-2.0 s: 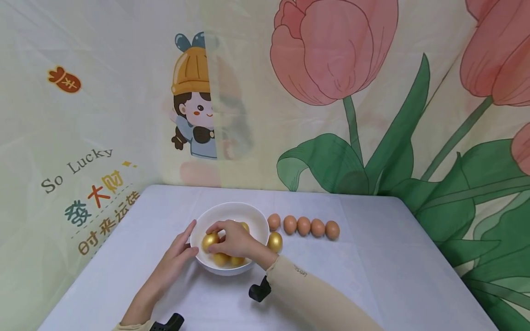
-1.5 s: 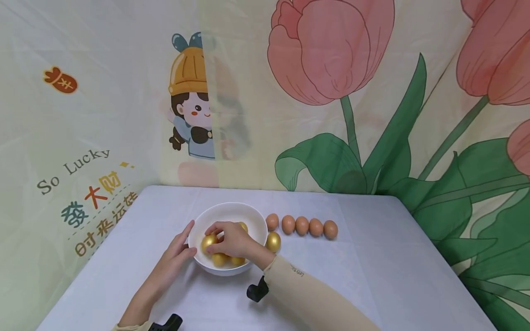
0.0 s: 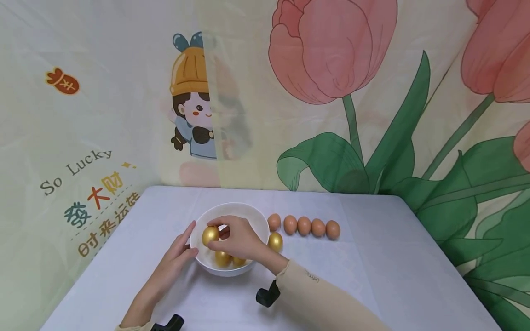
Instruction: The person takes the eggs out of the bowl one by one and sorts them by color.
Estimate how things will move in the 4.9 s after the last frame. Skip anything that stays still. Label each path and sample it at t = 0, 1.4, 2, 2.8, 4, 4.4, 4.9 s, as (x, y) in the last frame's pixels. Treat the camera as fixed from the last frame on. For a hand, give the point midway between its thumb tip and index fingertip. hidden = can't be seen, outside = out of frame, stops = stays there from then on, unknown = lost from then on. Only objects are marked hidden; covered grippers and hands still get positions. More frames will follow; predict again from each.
golden egg: (211, 236) (293, 224) (295, 239) (291, 243) stops
right hand: (205, 237) (292, 227) (293, 240) (287, 244) (289, 243) (291, 243) (293, 237)

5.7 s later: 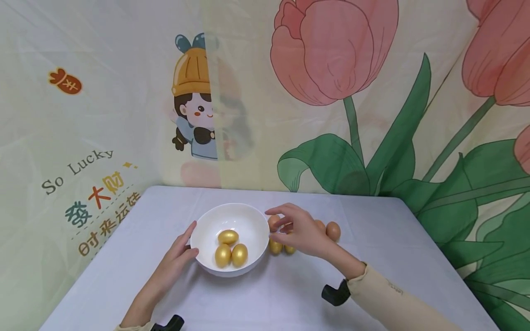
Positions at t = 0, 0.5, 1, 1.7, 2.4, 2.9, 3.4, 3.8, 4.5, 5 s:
golden egg: (228, 238) (228, 238) (228, 238) (220, 236) (218, 237) (218, 237) (219, 238) (219, 236) (228, 225) (256, 223)
right hand: (265, 227) (240, 227) (225, 232) (219, 237) (214, 238) (214, 238) (214, 239) (214, 236) (224, 227) (251, 224)

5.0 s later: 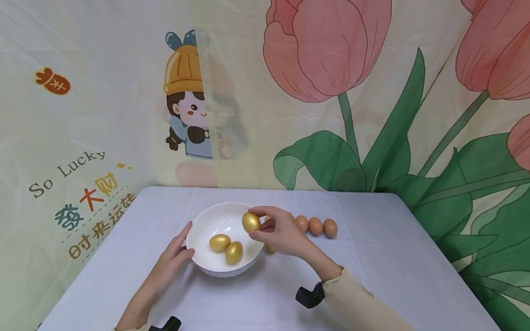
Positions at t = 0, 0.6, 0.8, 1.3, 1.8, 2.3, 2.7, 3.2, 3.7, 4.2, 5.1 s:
golden egg: (251, 222) (278, 222) (288, 224) (300, 229) (304, 234) (305, 239) stops
right hand: (246, 224) (275, 225) (283, 226) (296, 231) (303, 234) (302, 239) (301, 241) (301, 242) (300, 242) (303, 243) (266, 225)

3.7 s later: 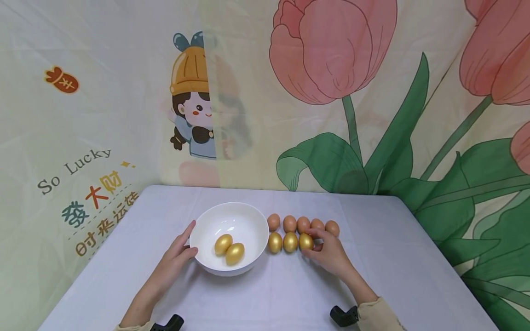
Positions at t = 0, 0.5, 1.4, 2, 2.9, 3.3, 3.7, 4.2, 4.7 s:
right hand: (302, 243) (305, 244) (270, 225) (231, 233) (218, 239) (218, 243) (217, 245) (216, 246) (215, 241)

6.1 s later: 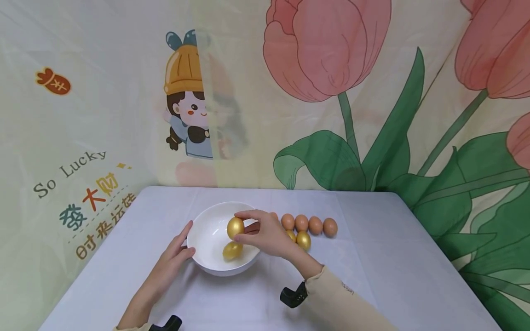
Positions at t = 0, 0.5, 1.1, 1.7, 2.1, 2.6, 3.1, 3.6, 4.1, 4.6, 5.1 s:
golden egg: (235, 228) (272, 225) (316, 233) (319, 242) stops
right hand: (232, 229) (269, 226) (314, 233) (318, 242) (317, 244) (315, 243) (316, 242) (318, 241) (308, 233) (264, 232) (230, 238)

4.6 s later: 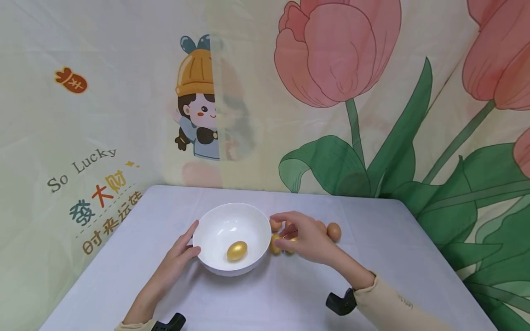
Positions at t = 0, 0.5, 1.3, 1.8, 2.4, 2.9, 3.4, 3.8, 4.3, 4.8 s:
golden egg: (237, 251) (237, 251) (230, 247) (220, 246) (221, 248) (220, 248) (219, 242) (219, 237) (226, 230) (272, 226)
right hand: (270, 234) (237, 238) (224, 243) (217, 246) (216, 251) (216, 250) (215, 245) (214, 239) (222, 232) (270, 228)

